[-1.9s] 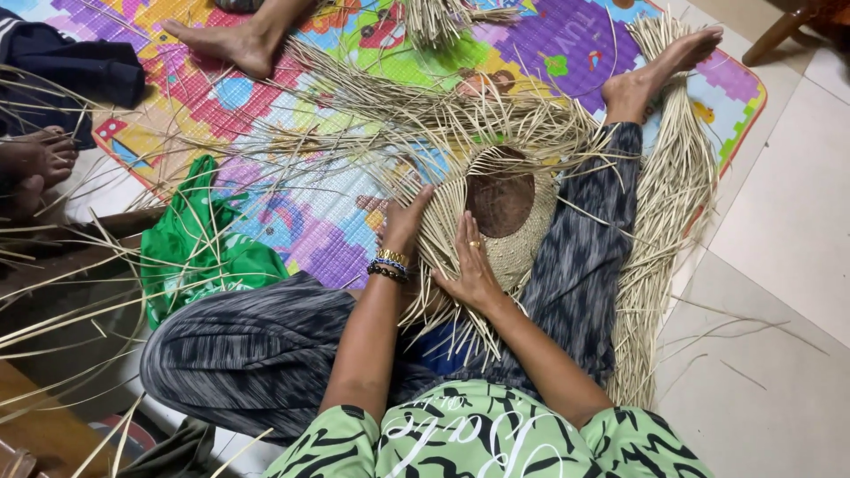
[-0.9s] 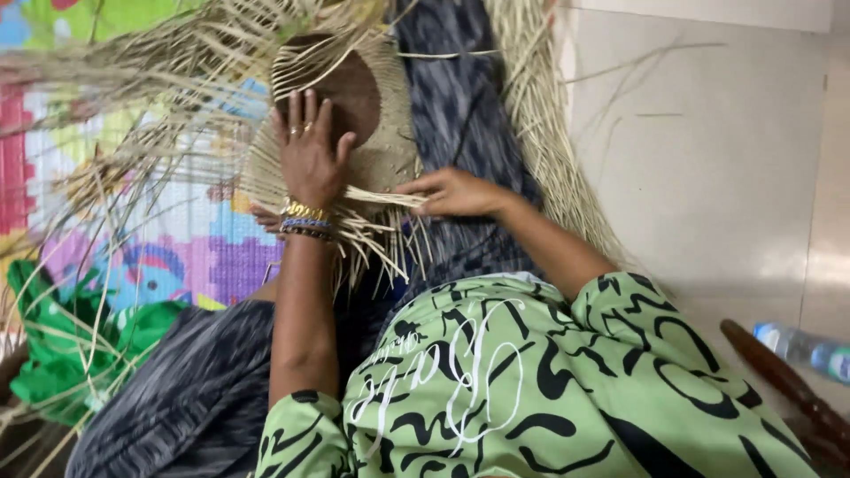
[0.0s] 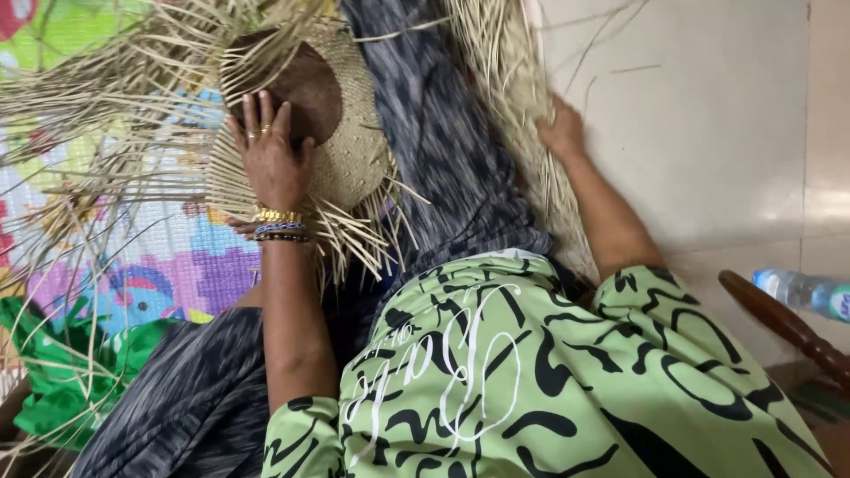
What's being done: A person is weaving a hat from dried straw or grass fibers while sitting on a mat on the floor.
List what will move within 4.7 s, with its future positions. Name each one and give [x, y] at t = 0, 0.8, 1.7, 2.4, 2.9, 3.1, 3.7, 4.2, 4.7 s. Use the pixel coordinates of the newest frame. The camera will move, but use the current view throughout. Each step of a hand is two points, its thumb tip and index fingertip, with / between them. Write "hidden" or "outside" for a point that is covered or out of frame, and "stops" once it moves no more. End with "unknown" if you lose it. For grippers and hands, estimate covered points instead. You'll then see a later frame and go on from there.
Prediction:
partly woven straw hat on a brown mold: [300, 122] [299, 115] [294, 119] [292, 117] [291, 118] [291, 115] [291, 120] [291, 123] [261, 160]
long tied bundle of straw: [505, 74] [546, 85] [515, 58] stops
single straw strand: hidden hidden hidden hidden hidden hidden [557, 83] [531, 170] [457, 188]
left hand: [310, 144]/[286, 105] [298, 135]/[280, 99] [298, 139]/[277, 101] [297, 141]/[277, 103] [297, 142]/[277, 102] [297, 143]/[276, 103] [297, 143]/[275, 103] [306, 145]/[283, 109] [418, 187]/[416, 163]
right hand: [536, 122]/[547, 96] [566, 106]/[562, 105] [561, 149]/[557, 153] [544, 101]/[533, 87] [566, 97]/[553, 86] [569, 97]/[554, 88] [544, 95]/[546, 93] [547, 206]/[553, 206] [492, 192]/[486, 181]

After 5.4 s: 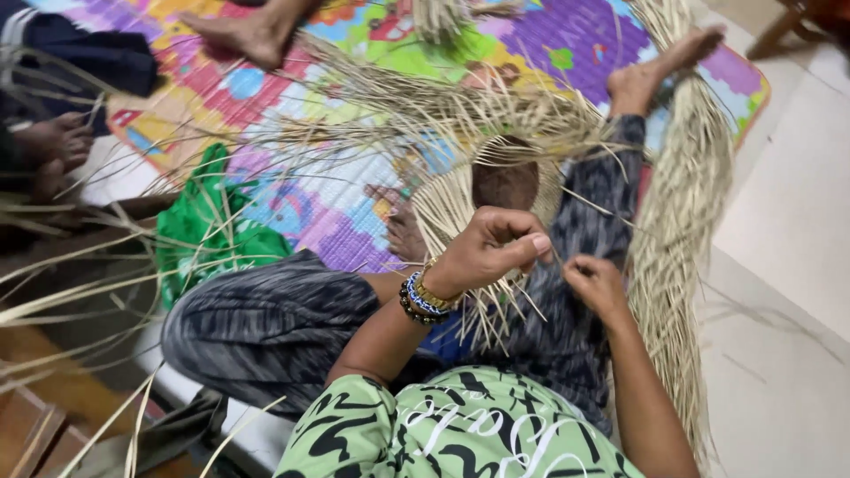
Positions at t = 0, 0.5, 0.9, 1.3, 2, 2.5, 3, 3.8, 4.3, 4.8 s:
partly woven straw hat on a brown mold: [497, 194] [497, 194] [497, 194] [497, 194] [497, 194] [497, 194] [497, 194] [497, 194] [483, 211] [479, 207]
single straw strand: [558, 260] [505, 275] [503, 259] [507, 227] [516, 161] [438, 121] [465, 131] [497, 142] [446, 178] [447, 171]
left hand: [542, 241]/[543, 261] [157, 89]/[191, 105] [202, 31]/[228, 49] [476, 134]/[469, 152] [486, 183]/[504, 195] [136, 73]/[163, 92] [207, 19]/[237, 17] [390, 198]/[388, 206] [418, 197]/[402, 212] [414, 192]/[410, 202]
right hand: [566, 274]/[565, 273] [620, 342]/[624, 348] [681, 357]/[686, 375] [671, 196]/[690, 171] [552, 133]/[547, 129] [622, 135]/[622, 136] [623, 162]/[622, 168] [622, 89]/[636, 62] [469, 195]/[468, 171] [479, 146]/[467, 149]

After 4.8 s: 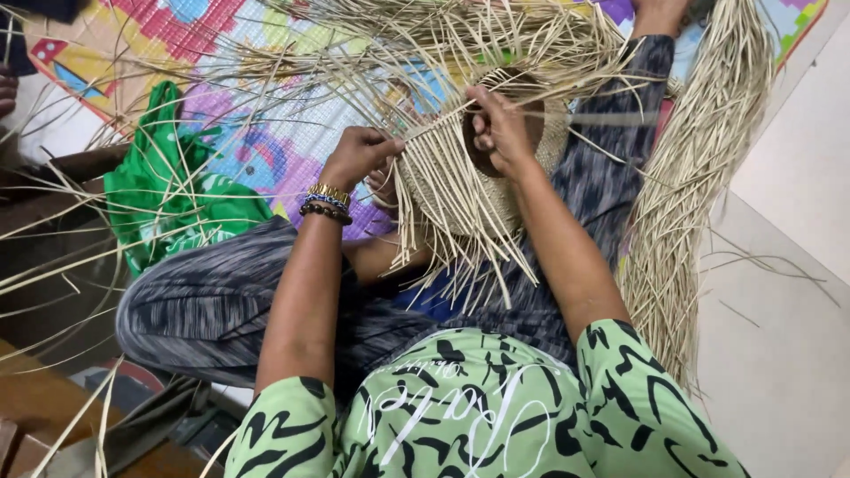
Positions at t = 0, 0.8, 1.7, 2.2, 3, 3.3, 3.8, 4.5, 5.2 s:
partly woven straw hat on a brown mold: [478, 165] [502, 159] [457, 168] [466, 177] [462, 173] [469, 175] [451, 170] [463, 177] [465, 176]
single straw strand: [441, 119] [527, 79] [417, 119] hidden hidden hidden hidden hidden hidden
right hand: [480, 89]/[466, 89] [616, 6]/[616, 12] [454, 150]/[434, 92] [405, 136]/[411, 140] [397, 132]/[388, 110] [420, 152]/[410, 149] [399, 104]/[377, 33] [426, 143]/[415, 146] [426, 147]/[416, 143]

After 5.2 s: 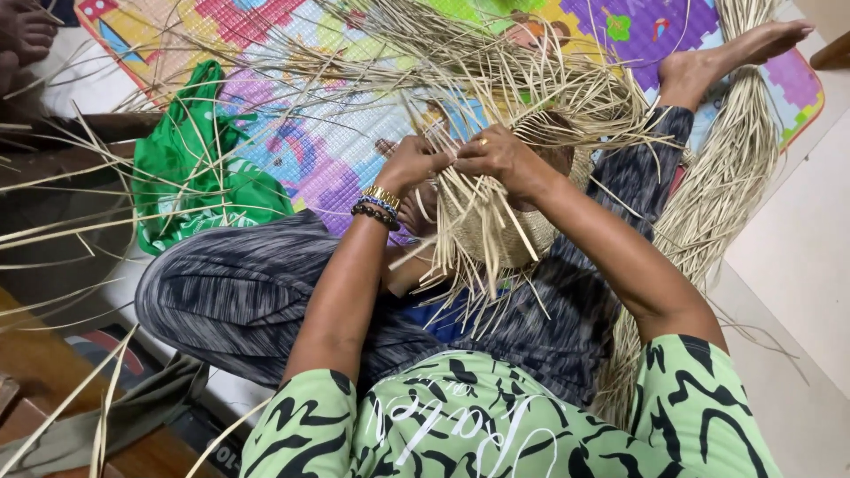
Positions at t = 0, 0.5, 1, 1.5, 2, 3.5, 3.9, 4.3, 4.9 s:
left hand: [448, 159]/[437, 168] [445, 153]/[441, 165] [456, 160]/[458, 166] [483, 150]/[465, 155] [469, 152]/[453, 153] [471, 165]/[463, 170] [482, 169]/[459, 162] [469, 161]/[461, 165] [474, 161]/[464, 168]
right hand: [462, 170]/[453, 165] [462, 161]/[469, 160] [465, 151]/[467, 146] [468, 160]/[471, 151] [468, 167]/[471, 163] [471, 159]/[471, 153] [476, 163]/[470, 157] [476, 178]/[472, 168] [481, 170]/[484, 167]

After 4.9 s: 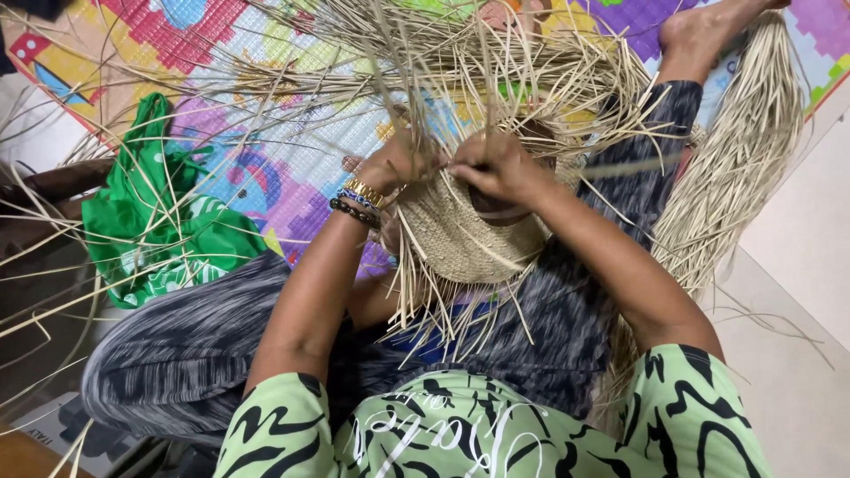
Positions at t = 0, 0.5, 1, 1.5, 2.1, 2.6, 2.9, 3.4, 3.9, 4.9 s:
partly woven straw hat on a brown mold: [481, 207] [479, 208] [482, 206] [480, 208] [483, 209] [487, 206] [489, 208] [492, 195] [496, 197] [480, 200]
left hand: [447, 162]/[439, 170] [459, 161]/[449, 164] [464, 164]/[450, 166] [472, 159]/[456, 166] [474, 164]/[457, 151] [468, 162]/[451, 158] [472, 159]/[464, 156] [462, 152]/[451, 155] [436, 146]/[425, 160] [381, 153]/[384, 177]
right hand: [455, 172]/[458, 168] [453, 158]/[459, 157] [484, 133]/[465, 122] [467, 149]/[463, 140] [463, 148]/[469, 148] [482, 141]/[482, 160] [487, 135]/[493, 126] [464, 228]/[469, 228] [443, 169]/[417, 170] [404, 258]/[411, 254]

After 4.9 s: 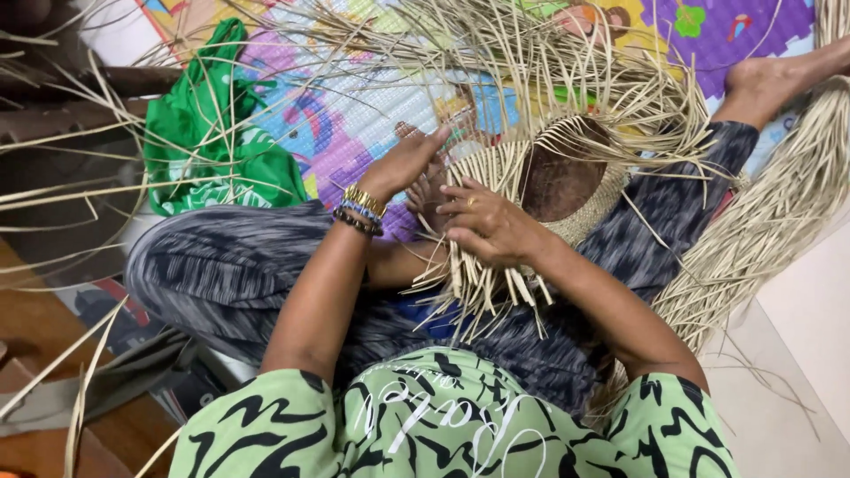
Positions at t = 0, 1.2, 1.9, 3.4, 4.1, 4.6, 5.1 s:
partly woven straw hat on a brown mold: [542, 197] [526, 200] [526, 200] [523, 190] [567, 186] [567, 186] [579, 190]
single straw strand: hidden hidden hidden hidden [694, 330] [699, 335] [665, 363]
left hand: [452, 127]/[440, 153] [373, 219]/[374, 227] [403, 153]/[388, 88] [452, 163]/[423, 182] [472, 151]/[474, 156] [603, 182]/[600, 176] [548, 198]/[574, 164]
right hand: [448, 236]/[450, 235] [379, 217]/[382, 211] [407, 158]/[396, 132] [739, 401]/[760, 407] [695, 385]/[701, 387] [709, 343]/[712, 336] [687, 370]/[685, 367]

